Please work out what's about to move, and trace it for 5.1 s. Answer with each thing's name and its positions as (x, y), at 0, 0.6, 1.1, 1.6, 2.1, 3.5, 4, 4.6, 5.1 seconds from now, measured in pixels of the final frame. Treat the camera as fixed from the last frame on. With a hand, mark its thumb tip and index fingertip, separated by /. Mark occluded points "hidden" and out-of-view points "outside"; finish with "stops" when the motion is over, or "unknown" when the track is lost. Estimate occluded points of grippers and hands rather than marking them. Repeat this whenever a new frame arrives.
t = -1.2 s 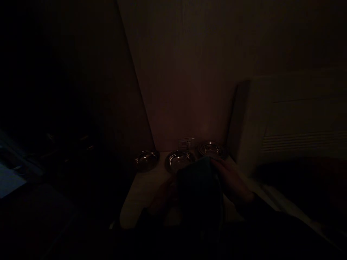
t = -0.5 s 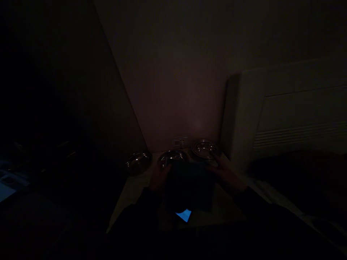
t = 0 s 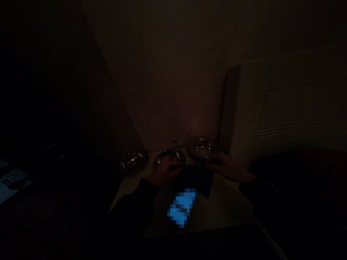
dark teal cloth: (194, 179) (197, 167) (201, 164) (206, 167) (206, 166) (186, 148) (175, 138) (170, 143) (168, 145)
shiny steel bowl: (169, 159) (169, 159) (169, 159) (170, 161) (168, 159) (167, 149) (169, 139) stops
left hand: (182, 170)/(183, 169) (186, 156)/(188, 156) (178, 159)/(180, 158) (182, 173)/(183, 171) (180, 166)/(183, 164) (161, 138)/(164, 142) (160, 129)/(165, 131) (158, 131)/(162, 132) (158, 131)/(162, 134)
right hand: (204, 166)/(203, 165) (207, 151)/(203, 149) (210, 150)/(210, 149) (212, 154)/(212, 153) (212, 153)/(212, 153) (186, 136)/(186, 132) (172, 131)/(171, 124) (169, 141)/(165, 135) (170, 143)/(163, 136)

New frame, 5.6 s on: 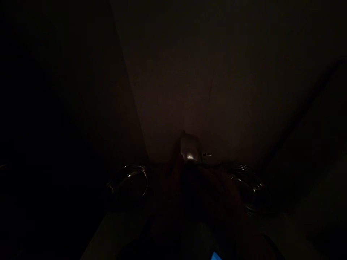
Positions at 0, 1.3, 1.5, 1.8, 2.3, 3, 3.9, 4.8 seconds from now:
dark teal cloth: (196, 191) (197, 194) (199, 194) (209, 191) (200, 192) (195, 190) (201, 191) (201, 186)
shiny steel bowl: (190, 158) (198, 159) (199, 159) (207, 162) (201, 159) (196, 156) (201, 157) (196, 157)
left hand: (181, 153)/(185, 159) (186, 163)/(187, 159) (187, 162)/(188, 160) (200, 165)/(208, 163) (192, 160)/(196, 161) (187, 159)/(191, 160) (190, 160)/(192, 160) (187, 159)/(187, 158)
right hand: (201, 185)/(189, 173) (203, 185)/(193, 168) (203, 184)/(193, 168) (211, 173)/(205, 156) (205, 180)/(195, 165) (202, 183)/(190, 169) (206, 180)/(197, 162) (197, 182)/(196, 160)

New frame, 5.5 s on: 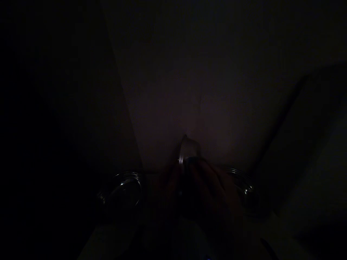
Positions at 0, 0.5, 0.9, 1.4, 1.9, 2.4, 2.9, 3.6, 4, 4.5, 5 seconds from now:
left hand: (178, 163)/(178, 162) (182, 163)/(184, 163) (168, 162)/(170, 162) (170, 162)/(173, 161) (178, 162)/(180, 162) (179, 163)/(181, 162) (175, 166)/(175, 162) (184, 167)/(185, 164) (188, 169)/(188, 166) (183, 166)/(188, 163) (183, 168)/(187, 165)
right hand: (193, 186)/(189, 166) (196, 184)/(195, 161) (189, 194)/(181, 178) (192, 192)/(185, 175) (199, 185)/(195, 164) (196, 186)/(191, 166) (191, 191)/(183, 174) (194, 186)/(187, 169) (195, 184)/(189, 165) (193, 186)/(187, 168) (191, 190)/(184, 173)

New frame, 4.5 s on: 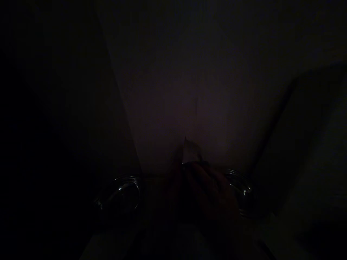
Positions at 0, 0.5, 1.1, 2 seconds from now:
left hand: (182, 169)/(187, 166) (183, 171)/(186, 168) (189, 174)/(191, 169) (176, 171)/(177, 168)
right hand: (193, 190)/(187, 171) (191, 193)/(183, 176) (197, 187)/(190, 170) (188, 192)/(179, 178)

